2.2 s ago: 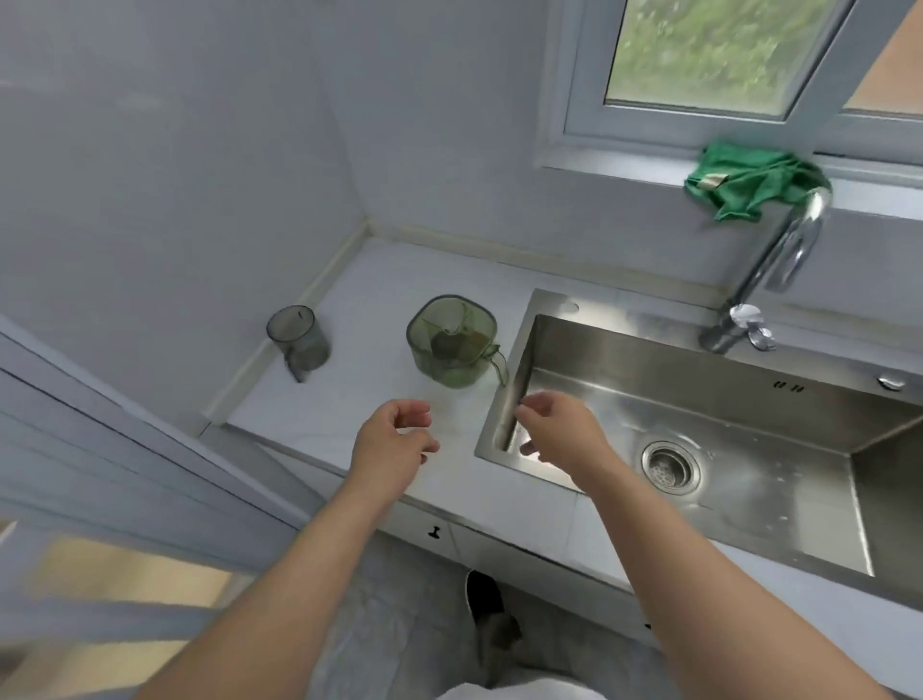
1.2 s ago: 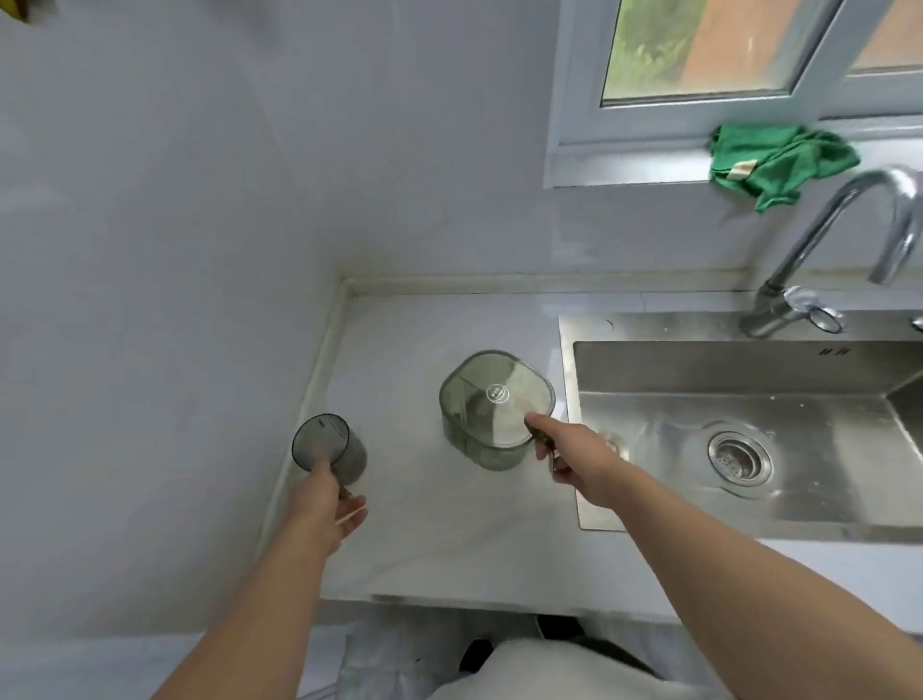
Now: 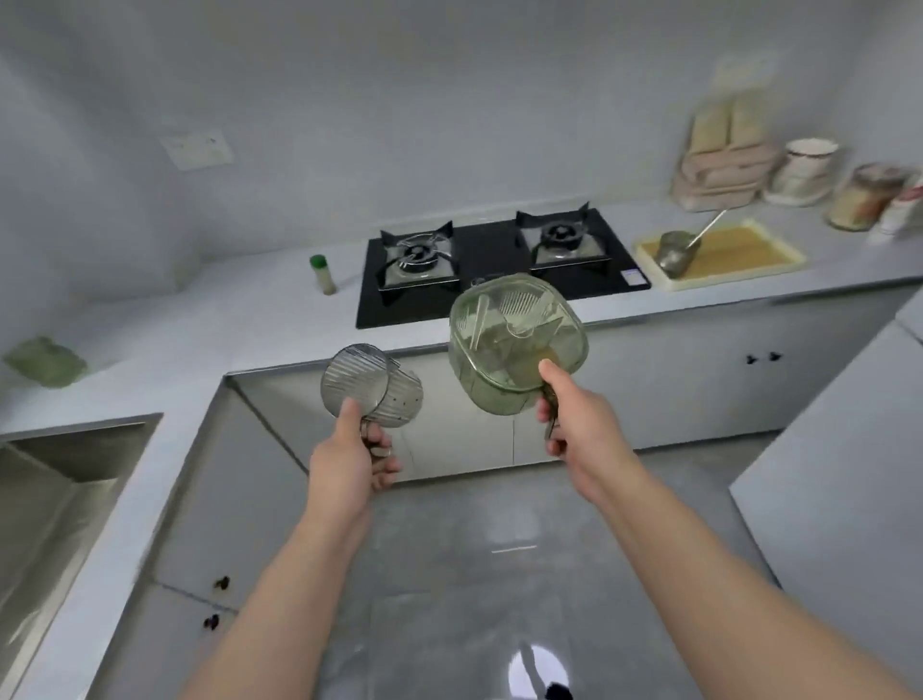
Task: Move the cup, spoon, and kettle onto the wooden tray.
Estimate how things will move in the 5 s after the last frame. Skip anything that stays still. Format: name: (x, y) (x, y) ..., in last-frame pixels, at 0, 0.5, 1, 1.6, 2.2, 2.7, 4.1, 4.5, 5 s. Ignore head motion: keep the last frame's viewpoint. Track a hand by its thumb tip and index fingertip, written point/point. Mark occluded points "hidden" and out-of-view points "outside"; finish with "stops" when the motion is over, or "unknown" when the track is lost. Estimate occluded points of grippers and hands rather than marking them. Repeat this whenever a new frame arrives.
green translucent kettle: (515, 343) (791, 273) (834, 172) (809, 179) (770, 212) (760, 227) (756, 233) (779, 219) (785, 203)
gray ribbed cup with handle: (371, 387) (637, 269) (676, 149) (675, 149) (687, 171) (688, 182) (664, 228) (683, 216) (690, 202)
small glass with spoon: (675, 254) (675, 254) (675, 254) (675, 254) (675, 254) (675, 254) (675, 254) (693, 244) (697, 231)
wooden tray: (718, 254) (718, 254) (718, 254) (718, 254) (718, 254) (718, 254) (734, 251) (749, 238) (751, 221)
left hand: (355, 399)/(378, 436) (624, 269)/(635, 303) (660, 150)/(671, 174) (664, 146)/(671, 162) (679, 164)/(686, 181) (679, 174)/(684, 193) (637, 211)/(644, 240) (659, 203)/(668, 236) (673, 194)/(679, 223)
right hand: (540, 363)/(538, 398) (809, 298)/(788, 326) (855, 186)/(830, 212) (832, 179)/(825, 200) (792, 197)/(804, 213) (789, 205)/(790, 209) (798, 245)/(795, 250) (821, 236)/(814, 242) (824, 223)/(815, 220)

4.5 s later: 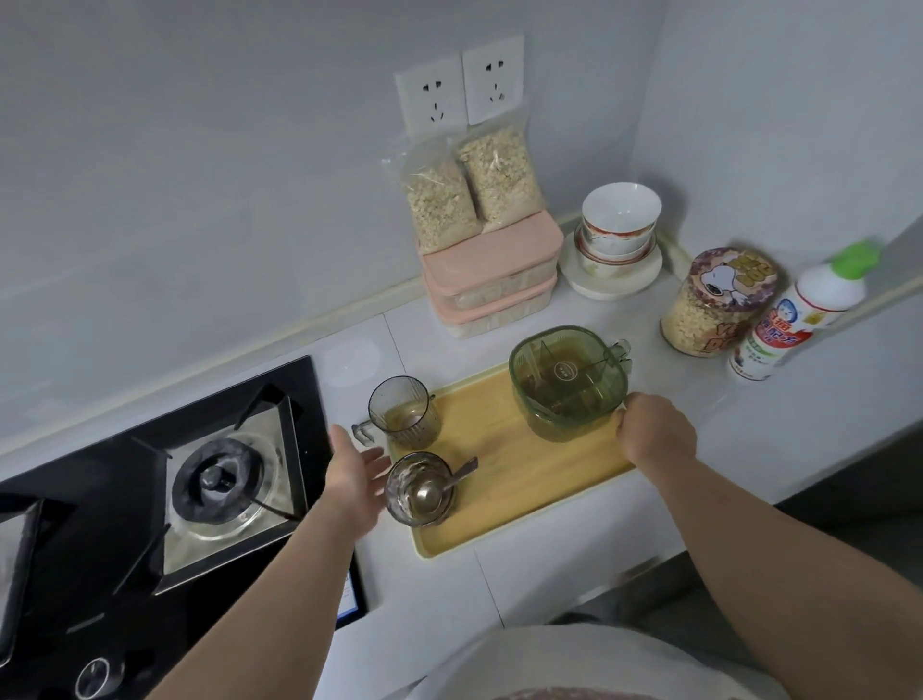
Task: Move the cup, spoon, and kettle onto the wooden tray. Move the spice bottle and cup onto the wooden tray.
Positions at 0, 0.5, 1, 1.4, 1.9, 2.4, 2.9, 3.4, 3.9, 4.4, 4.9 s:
green translucent kettle: (568, 381) (577, 336) (578, 328) stops
gray ribbed cup with handle: (404, 411) (424, 357) (427, 354) (423, 356) (342, 345) (386, 402) (448, 421) (426, 439) stops
small glass with spoon: (421, 488) (439, 425) (442, 420) (443, 420) (433, 388) (421, 356) stops
wooden tray: (516, 455) (520, 402) (530, 389) stops
left hand: (339, 424)/(388, 454) (376, 375)/(414, 403) (391, 386)/(357, 380) (393, 370)/(395, 373) (312, 375)/(313, 379) (352, 430)/(352, 430) (421, 447)/(418, 450) (260, 517)/(247, 499) outside unknown
right hand: (636, 415)/(628, 420) (639, 379)/(629, 355) (619, 405)/(624, 376) (449, 463)/(463, 404) (423, 424)/(436, 372) (442, 393)/(442, 349) (515, 400)/(502, 370) (390, 415)/(366, 411) outside outside outside

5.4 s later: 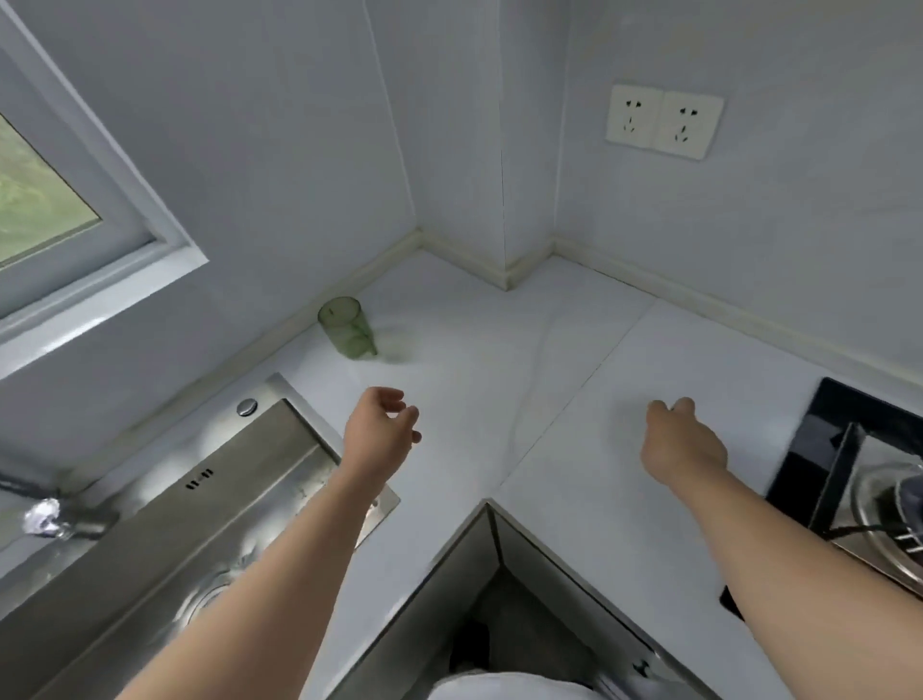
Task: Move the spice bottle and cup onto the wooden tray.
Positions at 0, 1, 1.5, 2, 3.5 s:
green ribbed cup with handle: (346, 328) (402, 301) outside hidden hidden
spice bottle with green cap: (678, 406) (597, 392) outside hidden hidden
left hand: (409, 411)/(402, 399) (409, 328)/(415, 330) (889, 634)/(889, 655) unknown
right hand: (666, 439)/(665, 416) (583, 390)/(590, 354) outside unknown

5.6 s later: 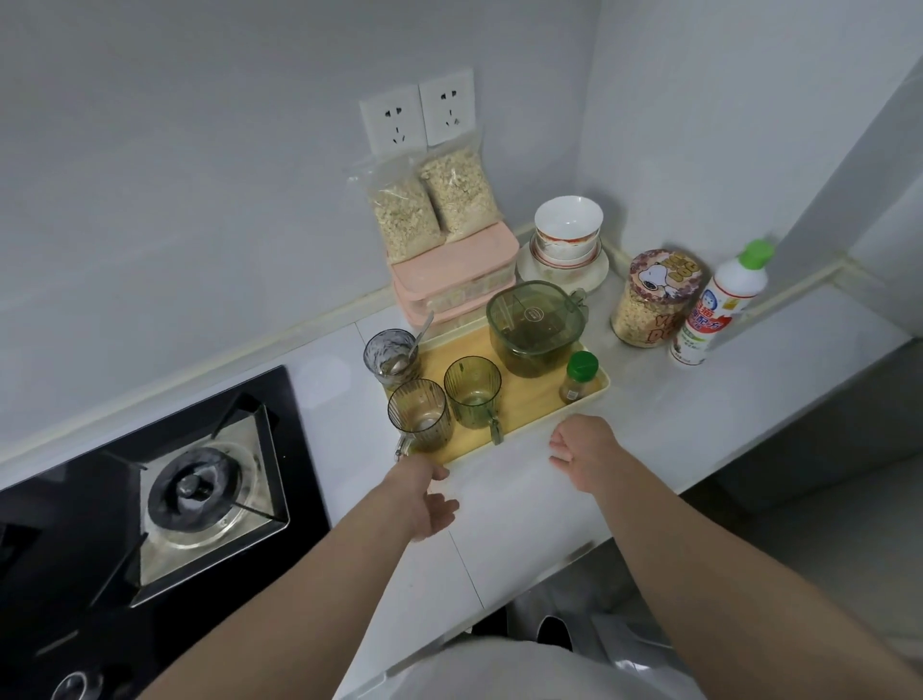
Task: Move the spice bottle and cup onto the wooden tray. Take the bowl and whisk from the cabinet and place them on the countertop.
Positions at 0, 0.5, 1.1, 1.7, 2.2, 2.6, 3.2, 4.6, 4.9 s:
left hand: (453, 481)/(446, 487) (445, 337)/(448, 330) unknown
right hand: (555, 434)/(557, 418) (573, 287)/(559, 285) unknown

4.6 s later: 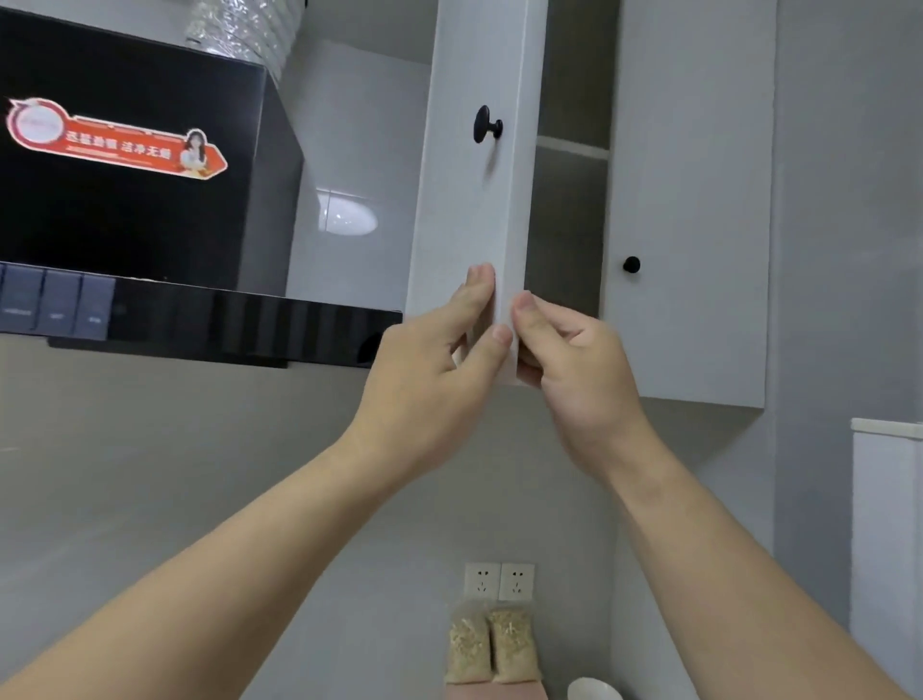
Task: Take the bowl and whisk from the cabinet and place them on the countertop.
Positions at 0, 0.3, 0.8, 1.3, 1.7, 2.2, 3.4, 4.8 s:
white cabinet door with black knob: (473, 173) (442, 173) (429, 192) (357, 244) stops
white cabinet door with black knob: (689, 195) (689, 195) (689, 195) (689, 195) (689, 195) (689, 195) (686, 309) (863, 298)
left hand: (502, 327)/(489, 264) (411, 318)/(411, 264) (350, 349)/(363, 309) (497, 411)/(514, 427) (559, 374)/(580, 369) (591, 340)/(595, 344) (625, 353)/(642, 353) (698, 368)/(722, 354)
right hand: (522, 298)/(480, 307) (433, 284)/(409, 287) (407, 287)/(396, 292) (565, 369)/(560, 363) (631, 389)/(620, 376) (640, 327)/(634, 322) (687, 433)/(690, 388) (885, 419)/(847, 414)

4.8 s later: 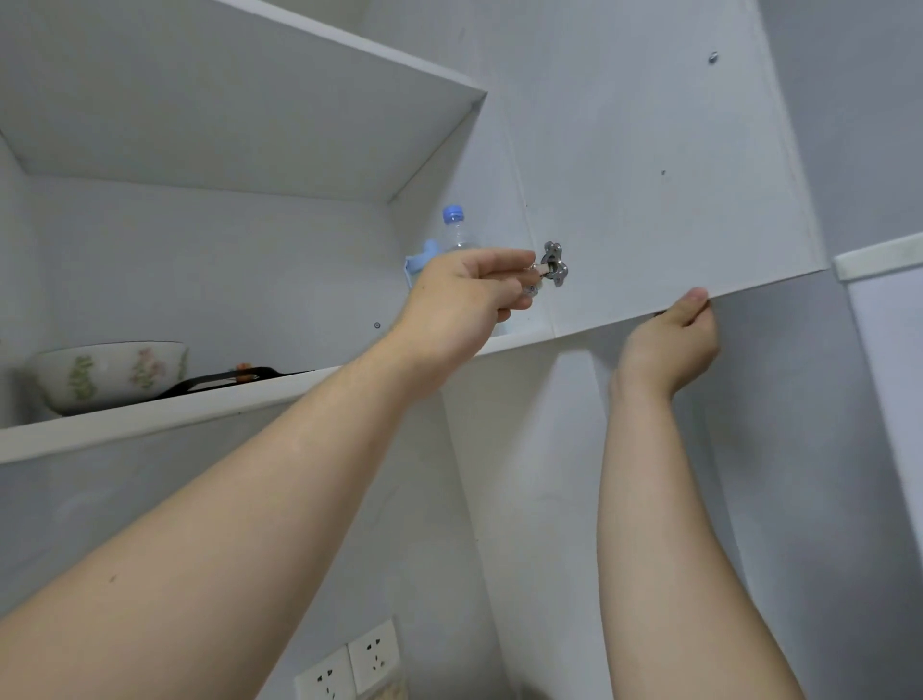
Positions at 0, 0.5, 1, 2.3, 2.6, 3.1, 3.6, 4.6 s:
white cabinet door with black knob: (656, 152) (534, 216) stops
white floral bowl: (110, 375) (110, 375) hidden (137, 369) (135, 368) (117, 348) (115, 303) (264, 303)
wire whisk with orange handle: (242, 371) (242, 371) (242, 371) hidden hidden hidden (274, 280) (424, 218)
left hand: (507, 291)/(529, 264) (439, 310)/(462, 283) (117, 304)/(159, 286) (107, 359)/(111, 359) (104, 366)/(133, 363) (113, 352)/(138, 359) (120, 348)/(130, 334) (240, 407)/(277, 358)
right hand: (698, 300)/(660, 308) (593, 353)/(592, 335) (333, 320)/(319, 309) (217, 373)/(234, 377) (219, 378)/(227, 387) (251, 369)/(240, 379) (267, 326)/(262, 325) (448, 363)/(407, 386)

